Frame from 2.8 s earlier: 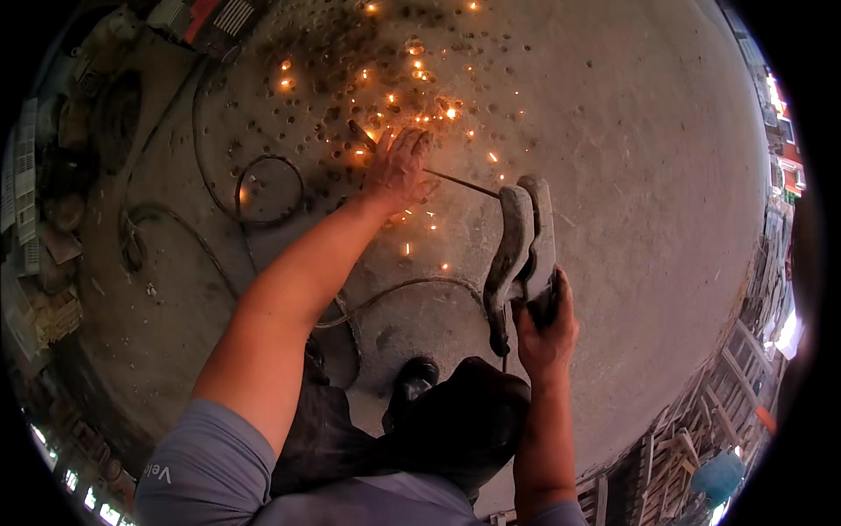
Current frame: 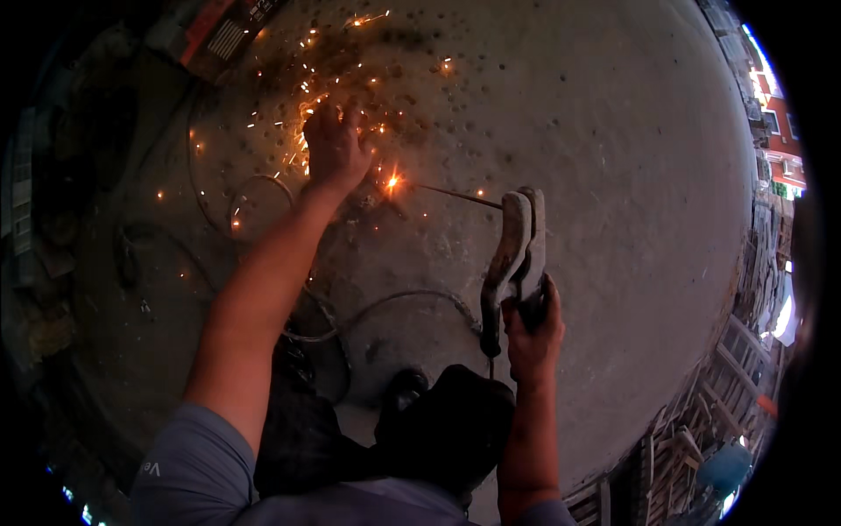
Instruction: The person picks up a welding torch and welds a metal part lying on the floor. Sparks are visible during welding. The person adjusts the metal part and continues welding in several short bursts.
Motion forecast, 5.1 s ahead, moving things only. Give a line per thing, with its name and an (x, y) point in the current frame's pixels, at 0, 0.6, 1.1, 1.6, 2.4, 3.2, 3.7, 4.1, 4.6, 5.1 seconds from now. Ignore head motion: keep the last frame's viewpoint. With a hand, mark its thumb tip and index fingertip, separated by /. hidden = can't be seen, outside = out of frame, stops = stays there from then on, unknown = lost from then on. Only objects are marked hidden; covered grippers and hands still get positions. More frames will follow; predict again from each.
left hand: (376, 116)/(359, 109) (412, 196)/(400, 124) unknown
right hand: (507, 303)/(539, 276) (504, 298)/(535, 272) (500, 297)/(531, 268) stops

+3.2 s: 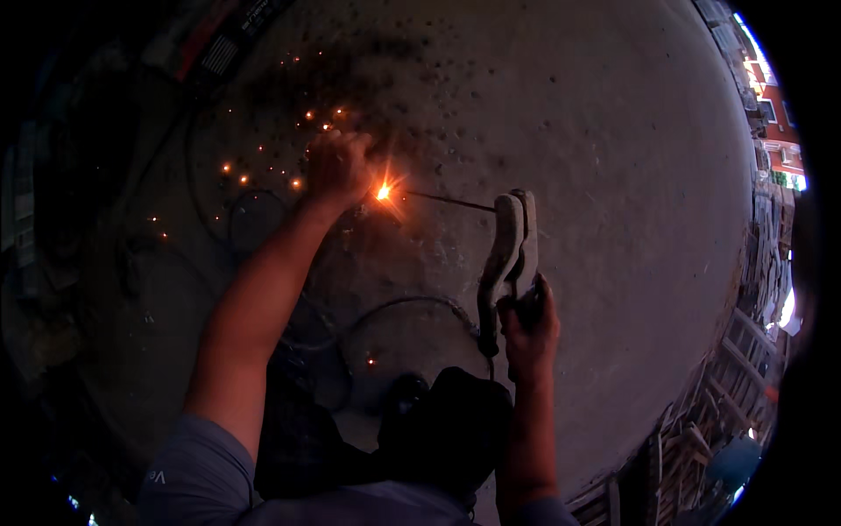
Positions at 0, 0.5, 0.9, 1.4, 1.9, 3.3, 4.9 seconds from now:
left hand: (388, 150)/(370, 145) (387, 176)/(385, 142) (395, 210)/(401, 168) (398, 215)/(405, 165) (399, 214)/(405, 164) (407, 198)/(404, 135) (389, 204)/(393, 161)

